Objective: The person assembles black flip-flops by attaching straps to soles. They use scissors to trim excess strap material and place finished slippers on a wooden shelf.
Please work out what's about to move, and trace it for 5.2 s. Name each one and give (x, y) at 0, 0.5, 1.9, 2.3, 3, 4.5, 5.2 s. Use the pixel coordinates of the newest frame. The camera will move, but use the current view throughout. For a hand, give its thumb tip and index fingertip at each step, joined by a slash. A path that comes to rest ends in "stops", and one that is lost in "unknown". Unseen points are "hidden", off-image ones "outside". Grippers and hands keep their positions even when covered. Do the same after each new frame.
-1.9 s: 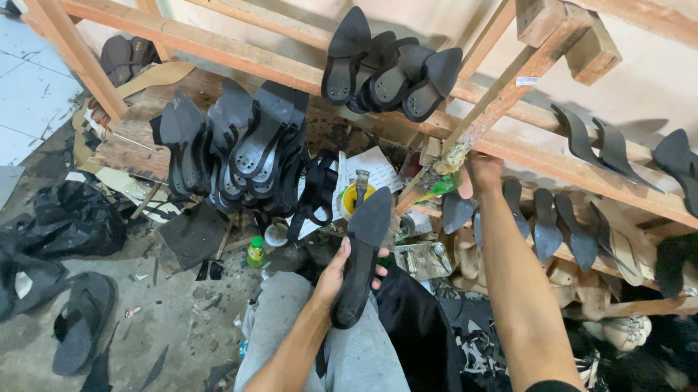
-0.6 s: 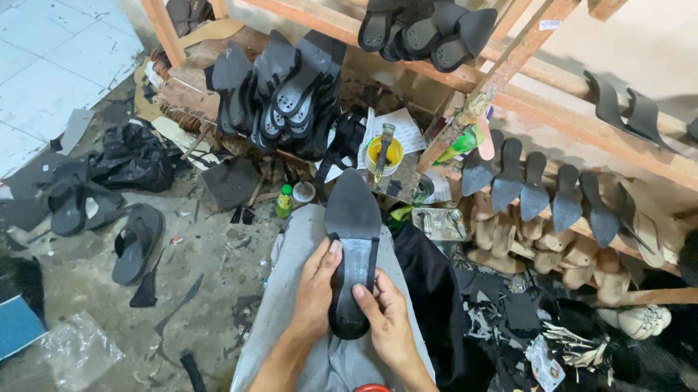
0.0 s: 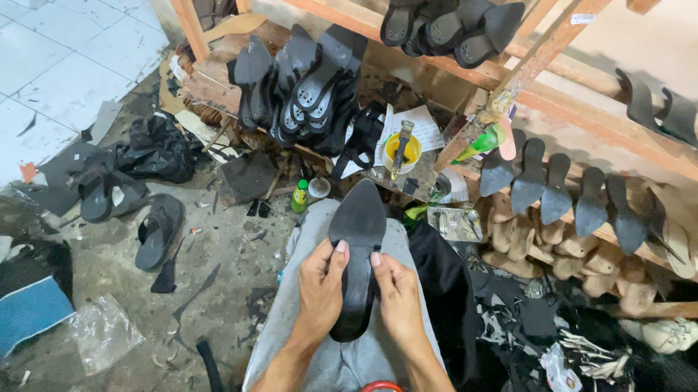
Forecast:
black pointed shoe sole: (356, 259) (341, 276) (396, 270) (401, 266) (402, 260) (404, 258) (426, 271)
clear plastic bottle with teal label: hidden hidden (287, 268) (287, 268) (287, 268) (280, 232) (372, 193)
left hand: (342, 245)/(346, 259) (292, 235)/(348, 249) (395, 265)/(382, 246) (301, 184)/(301, 171) (300, 165)/(301, 164) (280, 231)/(269, 227) (377, 183)/(376, 176)
right hand: (375, 258)/(373, 280) (412, 280)/(399, 286) (407, 288)/(398, 293) (410, 269)/(407, 280) (408, 266)/(409, 256) (410, 269)/(410, 260) (430, 284)/(434, 276)

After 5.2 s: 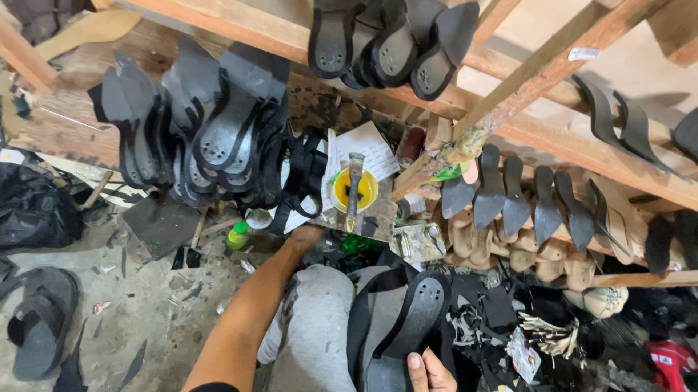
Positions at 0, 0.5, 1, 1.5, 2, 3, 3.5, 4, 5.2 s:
black pointed shoe sole: (406, 340) (404, 344) (365, 380) outside outside outside outside (135, 309) (456, 0)
left hand: (329, 228)/(327, 218) (305, 251)/(306, 238) (243, 379)/(247, 349) outside/(327, 379) outside outside outside/(307, 380) (195, 334)/(140, 301) (381, 101)/(380, 66)
right hand: (414, 358)/(416, 344) (412, 356)/(405, 339) (373, 368)/(371, 383) outside outside (397, 367)/(365, 360) outside (383, 358)/(373, 346) (376, 346)/(369, 337)

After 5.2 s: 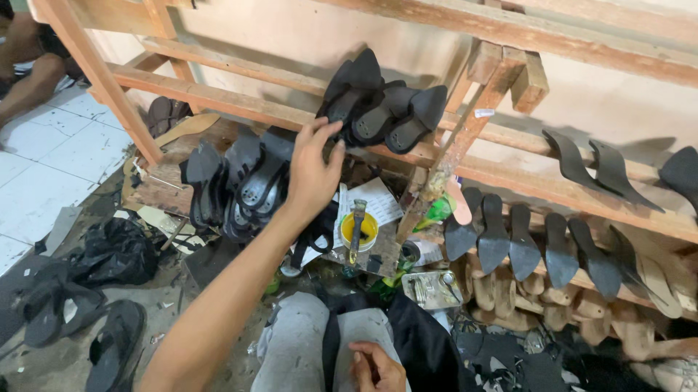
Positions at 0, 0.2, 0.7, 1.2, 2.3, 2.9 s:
black pointed shoe sole: (351, 93) (348, 118) stops
black fabric strap: hidden hidden (301, 348) (330, 369) (386, 349) (377, 337)
left hand: (336, 149)/(334, 129) (345, 284)/(333, 266) (310, 341)/(317, 336) (321, 379)/(335, 355) (304, 368)/(309, 355) (289, 349)/(293, 339)
right hand: (360, 354)/(354, 346) (361, 354)/(355, 347) (351, 358)/(337, 352) outside/(337, 375) (463, 331)/(464, 328) (453, 329)/(456, 324)

